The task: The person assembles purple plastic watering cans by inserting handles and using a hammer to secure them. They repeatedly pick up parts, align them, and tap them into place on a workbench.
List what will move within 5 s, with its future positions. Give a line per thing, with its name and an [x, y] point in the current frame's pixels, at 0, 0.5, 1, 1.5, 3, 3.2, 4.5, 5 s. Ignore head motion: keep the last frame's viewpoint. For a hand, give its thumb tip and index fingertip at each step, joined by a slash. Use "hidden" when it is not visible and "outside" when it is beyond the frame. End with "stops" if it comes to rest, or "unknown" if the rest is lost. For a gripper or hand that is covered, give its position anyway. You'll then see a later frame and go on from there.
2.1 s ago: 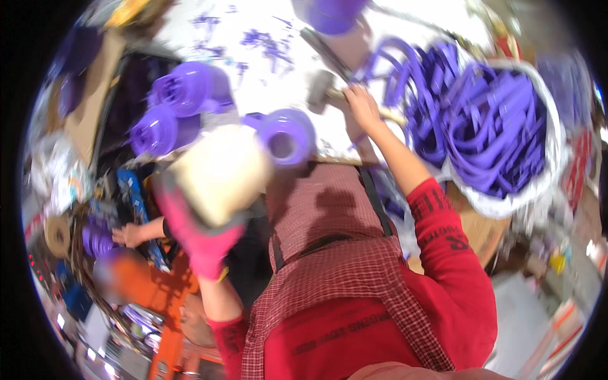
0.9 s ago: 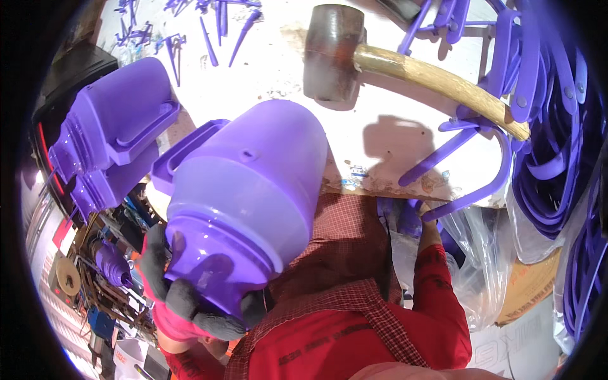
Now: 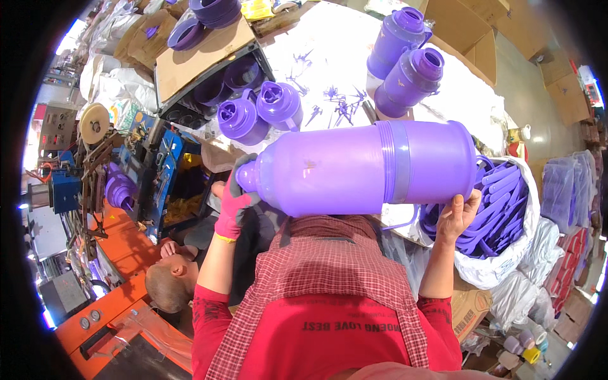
purple jug body with side grip: [318, 171] [322, 164] [323, 146] [308, 185] [332, 191] [332, 191] [350, 195] [330, 189]
purple cylindrical jug base: [432, 162] [430, 154] [422, 143] [370, 182] hidden hidden hidden hidden
purple U-shaped carry handle: hidden hidden hidden hidden [423, 163] [397, 126] [331, 124] [319, 133]
left hand: [256, 195]/[248, 156] [250, 174]/[261, 165] [255, 165]/[248, 135] [273, 202]/[265, 183] [319, 188]/[318, 165] [295, 144]/[310, 144] [316, 171]/[317, 156] [299, 169]/[292, 155]
right hand: [458, 197]/[461, 197] [458, 198]/[464, 196] [443, 160]/[445, 163] [380, 161]/[372, 163] [415, 195]/[413, 191] [402, 138]/[388, 134] [377, 148]/[360, 152] [332, 205]/[331, 153]

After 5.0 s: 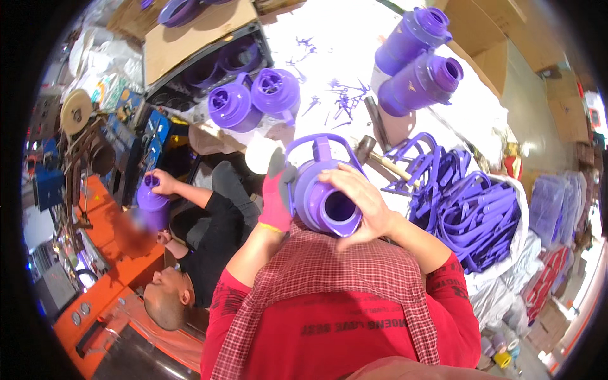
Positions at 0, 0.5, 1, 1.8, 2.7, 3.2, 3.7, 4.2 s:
purple jug body with side grip: [326, 195] outside [353, 7] stops
purple cylindrical jug base: hidden [330, 29] [344, 25] stops
purple U-shaped carry handle: [321, 137] outside hidden hidden hidden hidden hidden [368, 12]
purple jug body with side grip: [275, 93] [275, 93] [282, 89] [319, 160] [323, 165] [324, 162] [323, 167] [313, 140]
dark metal rod: [376, 122] [376, 122] [376, 122] [379, 170] [349, 141] [344, 144] [333, 158] [354, 121]
left hand: [295, 171]/[287, 153] [279, 126]/[255, 106] [297, 108]/[273, 80] [332, 181]/[312, 141] [334, 185]/[324, 148] [332, 187]/[326, 152] [332, 187]/[325, 153] [331, 176]/[334, 147]
right hand: [330, 221]/[335, 168] outside [352, 29]/[365, 17] [424, 163]/[415, 160] [367, 119]/[370, 129] [346, 126]/[352, 132] [337, 145]/[342, 151] [368, 131]/[358, 123]

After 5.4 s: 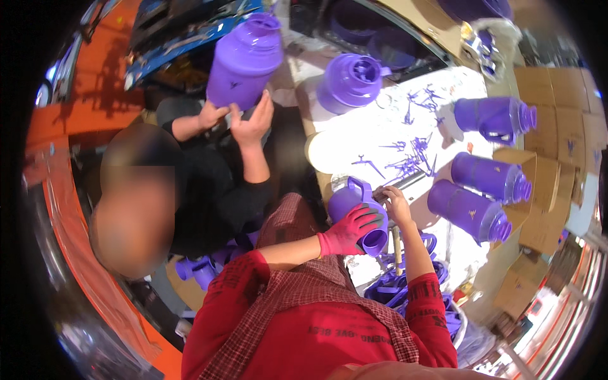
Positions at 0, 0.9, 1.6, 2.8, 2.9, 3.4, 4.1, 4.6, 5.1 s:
purple jug body with side grip: [358, 215] [361, 211] [370, 215] [365, 212] [363, 213] [359, 197] [372, 215] [363, 220] [357, 214]
translucent purple collar: hidden hidden hidden hidden hidden hidden [426, 84] [366, 225] [363, 217]
left hand: [361, 253]/[381, 223] [361, 248]/[379, 220] [364, 239]/[380, 211] [364, 243]/[377, 213] [360, 242]/[374, 211] [354, 235]/[367, 203] [346, 214]/[346, 175] [343, 240]/[372, 207] [333, 225]/[363, 195]
right hand: [386, 199]/[384, 192] [383, 128]/[384, 123] [371, 235]/[368, 229] [374, 232]/[374, 229] [397, 205]/[398, 199] [383, 70]/[383, 71] [446, 125]/[448, 120] [371, 249]/[382, 235] [351, 240]/[379, 228]

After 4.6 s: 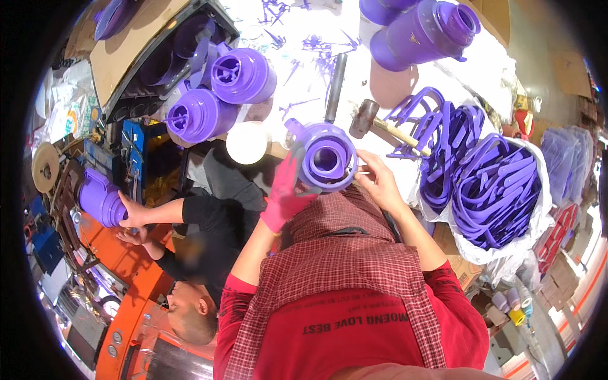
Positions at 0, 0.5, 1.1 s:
left hand: [319, 191]/[302, 149] [307, 184]/[300, 141] [305, 182]/[303, 138]
right hand: [356, 172]/[357, 149] [334, 179]/[349, 145] [335, 180]/[349, 145]

